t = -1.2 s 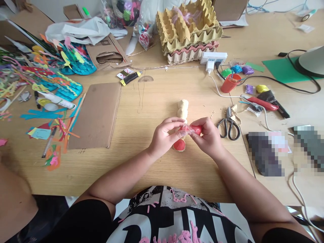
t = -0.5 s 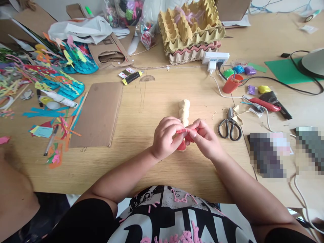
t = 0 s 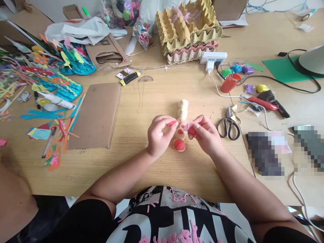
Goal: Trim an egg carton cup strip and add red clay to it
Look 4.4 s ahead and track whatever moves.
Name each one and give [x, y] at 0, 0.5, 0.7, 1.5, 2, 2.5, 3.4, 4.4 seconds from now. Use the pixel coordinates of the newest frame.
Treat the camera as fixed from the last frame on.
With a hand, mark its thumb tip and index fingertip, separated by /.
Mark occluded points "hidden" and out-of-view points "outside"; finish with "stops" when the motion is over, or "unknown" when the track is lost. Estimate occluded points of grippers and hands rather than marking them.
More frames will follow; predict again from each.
small plastic bag of red clay: [189, 129] [191, 125] [188, 128] [191, 127] [196, 128] [198, 127] [213, 124] [213, 124]
small piece of red clay: [171, 124] [178, 126] [177, 129] [174, 127] [173, 120] [175, 119] [183, 128] [185, 128]
left hand: [175, 122]/[176, 121] [185, 133]/[180, 122] [182, 132]/[179, 123] [184, 132]/[177, 121] [185, 131]/[175, 115] [186, 131]/[180, 116] [168, 114]/[188, 129] [183, 124]/[184, 127]
right hand: [194, 122]/[195, 126] [195, 122]/[192, 120] [191, 126]/[188, 122] [187, 130]/[191, 126] [187, 128]/[189, 125] [188, 126]/[189, 128] [182, 133]/[180, 121] [183, 132]/[183, 125]

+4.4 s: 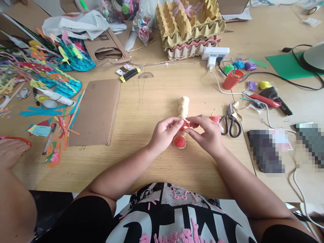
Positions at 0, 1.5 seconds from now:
small piece of red clay: [186, 125] [192, 120]
left hand: [184, 120]/[185, 124] [182, 121]/[179, 118]
right hand: [183, 129]/[184, 122] [191, 116]/[192, 122]

